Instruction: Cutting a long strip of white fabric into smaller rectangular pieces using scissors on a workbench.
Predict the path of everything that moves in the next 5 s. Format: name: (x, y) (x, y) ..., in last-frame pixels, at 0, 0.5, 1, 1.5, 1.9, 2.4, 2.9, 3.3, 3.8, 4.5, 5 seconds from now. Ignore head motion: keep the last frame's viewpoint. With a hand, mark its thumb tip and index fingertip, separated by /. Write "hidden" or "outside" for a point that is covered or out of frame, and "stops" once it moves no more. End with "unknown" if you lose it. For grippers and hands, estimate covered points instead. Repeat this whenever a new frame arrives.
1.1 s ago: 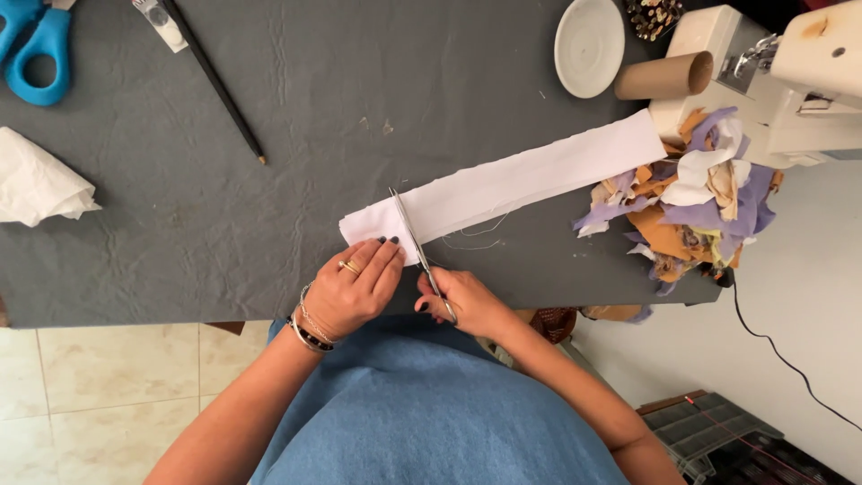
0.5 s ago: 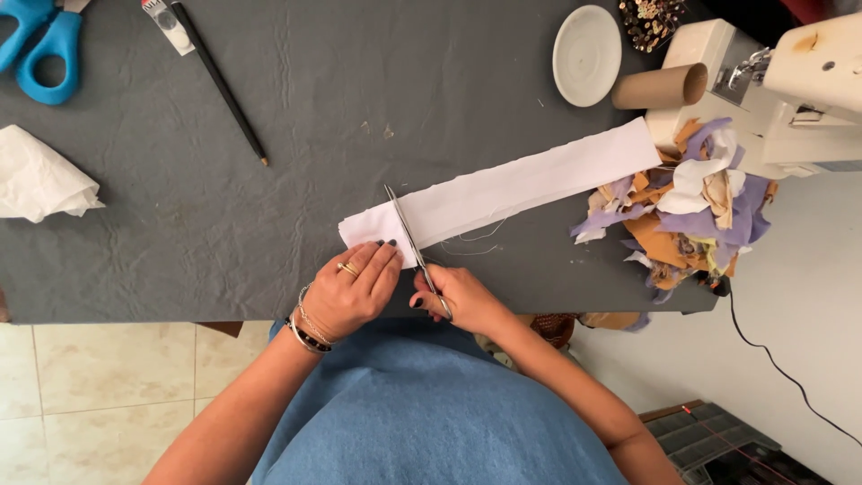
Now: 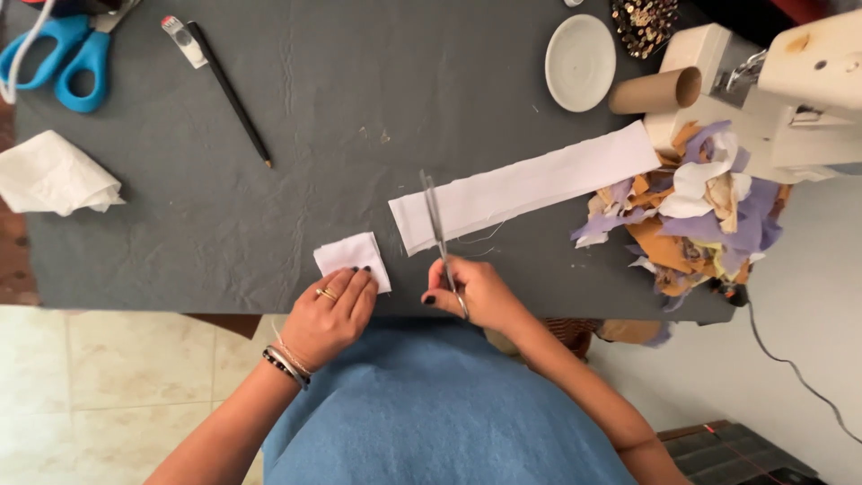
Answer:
silver metal scissors: (443, 247) (391, 221) (337, 209) (446, 225) (463, 169) (458, 181) (451, 177) stops
small stack of white fabric rectangles: (353, 263) (346, 264) (320, 254) (408, 274) (427, 218) (431, 220) (427, 221) (420, 225) (422, 227) (417, 230) (419, 233)
left hand: (375, 289)/(372, 283) (362, 306)/(365, 294) (327, 273)/(306, 260) (392, 276)/(372, 243) (392, 238)/(375, 205) (411, 222)/(386, 199) (415, 226)/(393, 202) (419, 224)/(394, 202) (417, 224)/(403, 203) (427, 222)/(417, 209) (437, 224)/(424, 211)
right hand: (422, 298)/(433, 289) (377, 275)/(379, 255) (345, 253)/(352, 234) (432, 272)/(441, 251) (451, 214)/(463, 202) (451, 216)/(462, 203) (448, 214)/(458, 202) (444, 221)/(453, 209) (445, 216)/(454, 204) (436, 222)/(445, 208) (434, 219)/(445, 205)

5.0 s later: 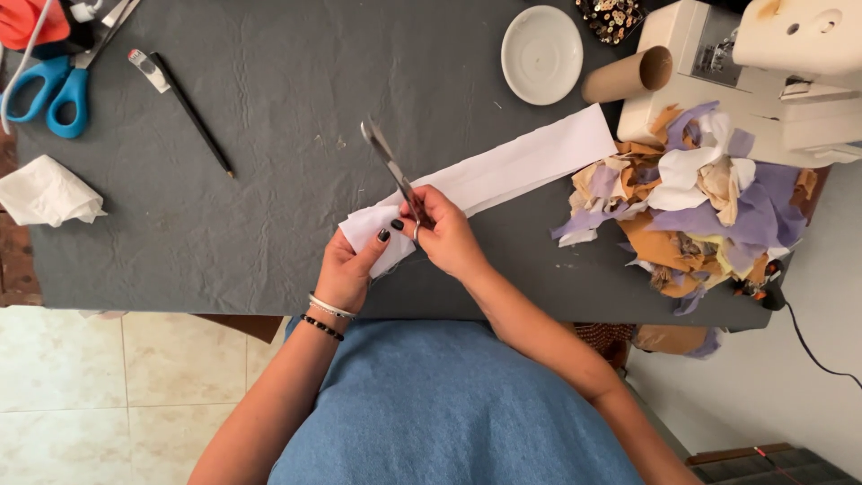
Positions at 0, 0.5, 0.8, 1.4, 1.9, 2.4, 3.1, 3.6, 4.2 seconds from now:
silver metal scissors: (400, 179) (403, 185) (389, 188) (395, 177) (471, 295) (421, 268) (419, 271) (406, 255) (393, 255)
long white fabric strip: (485, 179) (482, 180) (478, 183) (483, 183) (477, 184) (476, 186) (469, 187) (463, 186) (450, 189)
small stack of white fabric rectangles: (376, 236) (375, 237) (368, 249) (378, 235) (371, 231) (370, 237) (365, 238) (361, 243) (349, 247)
left hand: (391, 226)/(382, 214) (396, 232)/(379, 214) (370, 265)/(371, 203) (387, 230)/(378, 224) (377, 227)/(364, 223) (381, 228)/(367, 227) (379, 228)/(365, 224) (375, 232)/(361, 230) (363, 237)/(350, 235)
right hand: (392, 222)/(403, 207) (397, 224)/(405, 211) (389, 232)/(391, 214) (391, 219)/(398, 203) (496, 338)/(481, 333) (424, 316)/(426, 309) (417, 316)/(431, 312) (403, 300)/(415, 298) (390, 299)/(406, 297)

